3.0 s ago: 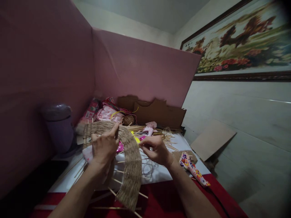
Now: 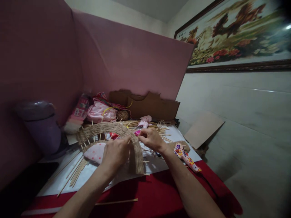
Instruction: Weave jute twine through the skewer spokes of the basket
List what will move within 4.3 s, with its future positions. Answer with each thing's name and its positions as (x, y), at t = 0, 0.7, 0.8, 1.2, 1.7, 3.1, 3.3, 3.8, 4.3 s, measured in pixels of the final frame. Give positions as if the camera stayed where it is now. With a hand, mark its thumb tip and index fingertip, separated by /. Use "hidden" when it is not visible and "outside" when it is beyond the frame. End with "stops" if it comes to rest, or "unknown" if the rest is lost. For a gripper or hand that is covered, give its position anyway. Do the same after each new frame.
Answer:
fan-shaped jute and skewer basket: (111, 128) (107, 124) (106, 124) (101, 123) (102, 122) stops
jute twine strand: (145, 150) (145, 149) (145, 149) (143, 149) (144, 149) (146, 159) (145, 162) (143, 166) (146, 173)
left hand: (128, 143)/(130, 137) (132, 139)/(132, 128) (131, 138)/(131, 128) (128, 135)/(127, 125) (128, 133)/(126, 124) (135, 132)/(125, 122) stops
right hand: (140, 136)/(141, 140) (140, 133)/(139, 134) (139, 134)/(138, 135) (141, 136)/(140, 137) (143, 141)/(142, 142) (147, 148)/(147, 157) (145, 153)/(143, 157) (144, 160)/(142, 163) (146, 167)/(143, 168)

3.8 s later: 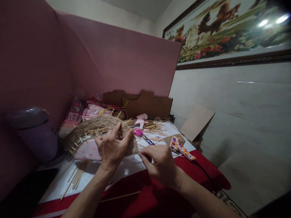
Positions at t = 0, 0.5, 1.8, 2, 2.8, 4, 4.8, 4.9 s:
fan-shaped jute and skewer basket: (100, 124) (99, 123) (102, 126) (102, 126) (105, 125) (104, 125) (112, 125) (115, 125)
jute twine strand: (142, 161) (146, 167) (151, 156) (152, 156) (151, 155) (149, 148) (148, 145) (148, 144)
left hand: (132, 131)/(121, 122) (131, 130)/(121, 122) (135, 135)/(126, 127) (136, 135)/(127, 127) (139, 139)/(128, 126) (139, 140)/(128, 127) (142, 144)/(134, 129) (144, 145)/(135, 129)
right hand: (142, 155)/(140, 158) (145, 161)/(142, 163) (144, 138)/(145, 139) (143, 138)/(144, 140) (139, 133)/(141, 136) (134, 125)/(145, 129) (135, 128)/(137, 126) (136, 127)/(138, 126)

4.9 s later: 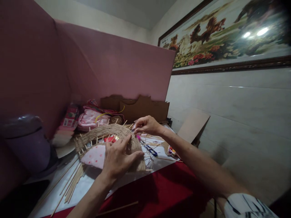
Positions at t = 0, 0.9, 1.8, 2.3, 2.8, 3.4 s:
fan-shaped jute and skewer basket: (112, 131) (124, 129) (132, 134) (133, 136) (137, 137) (134, 136)
jute twine strand: (146, 150) (148, 147) (149, 146) (148, 147) (150, 144) (149, 155)
left hand: (141, 151)/(133, 134) (145, 157)/(138, 135) (145, 160)/(143, 147) (144, 162)/(144, 149) (144, 163)/(146, 150) (141, 160)/(142, 148)
right hand: (133, 133)/(135, 131) (138, 131)/(141, 133) (137, 129)/(141, 130) (135, 132)/(140, 130) (142, 126)/(144, 128) (141, 129)/(142, 133)

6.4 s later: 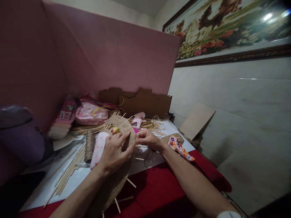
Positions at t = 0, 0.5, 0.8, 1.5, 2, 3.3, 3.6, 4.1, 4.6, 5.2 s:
fan-shaped jute and skewer basket: (126, 145) (126, 147) (127, 149) (133, 150) (133, 150) (136, 155) (139, 156) (139, 158) (135, 161) (135, 165)
jute twine strand: (148, 154) (147, 151) (147, 150) (148, 139) (148, 138) (152, 134) (153, 134) (152, 137) stops
left hand: (134, 144)/(132, 133) (136, 149)/(132, 135) (136, 150)/(133, 138) (141, 158)/(140, 142) (142, 156)/(140, 138) (144, 167)/(147, 147) (145, 169)/(148, 149) (146, 170)/(148, 150) (131, 145)/(131, 139) (122, 139)/(117, 133)
right hand: (135, 142)/(140, 144) (138, 134)/(141, 136) (138, 133)/(140, 134) (143, 128)/(146, 130) (143, 126)/(146, 129) (147, 123)/(150, 125) (148, 124)/(152, 125) (143, 126)/(146, 128) stops

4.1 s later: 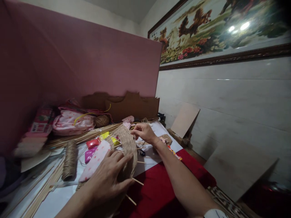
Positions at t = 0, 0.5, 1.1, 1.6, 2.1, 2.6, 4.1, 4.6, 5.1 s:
fan-shaped jute and skewer basket: (126, 168) (122, 172) (123, 175) (115, 148) (101, 103) (111, 131) (108, 137) (101, 136) (100, 133)
jute twine strand: (140, 142) (138, 143) (138, 143) (141, 133) (142, 129) (131, 150) (126, 163) (125, 165) (126, 163)
left hand: (133, 180)/(135, 157) (116, 155)/(117, 147) (107, 148)/(103, 142) unknown
right hand: (131, 132)/(134, 134) (131, 132)/(135, 134) (131, 131)/(134, 133) (130, 115)/(136, 118) (127, 99)/(133, 103) (126, 137)/(125, 135) (119, 151)/(119, 152) (117, 152)/(118, 152) (123, 157)/(121, 153)

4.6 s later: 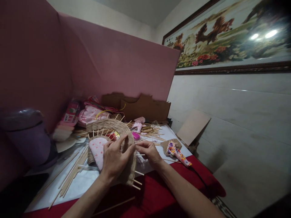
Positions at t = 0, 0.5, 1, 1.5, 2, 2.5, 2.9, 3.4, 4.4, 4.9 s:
fan-shaped jute and skewer basket: (121, 131) (122, 128) (124, 128) (123, 128) (122, 129) (118, 128) (118, 127) (117, 126) (112, 125) (111, 126)
jute twine strand: (141, 159) (142, 158) (144, 164) (143, 166) (143, 165) (143, 164) (143, 168) stops
left hand: (133, 145)/(128, 135) (136, 148)/(132, 134) (138, 152)/(132, 135) (139, 154)/(134, 136) (139, 153)/(132, 136) (137, 148)/(128, 132) (138, 149)/(129, 132) (139, 152)/(129, 131) (140, 152)/(127, 131) (138, 150)/(125, 131)
right hand: (135, 146)/(134, 147) (140, 152)/(138, 148) (145, 160)/(141, 160) (147, 164)/(141, 165) (146, 166)/(145, 171) (149, 178)/(143, 171) (152, 173)/(143, 179) (149, 176)/(143, 176) (147, 185)/(141, 181) (143, 187)/(138, 180)

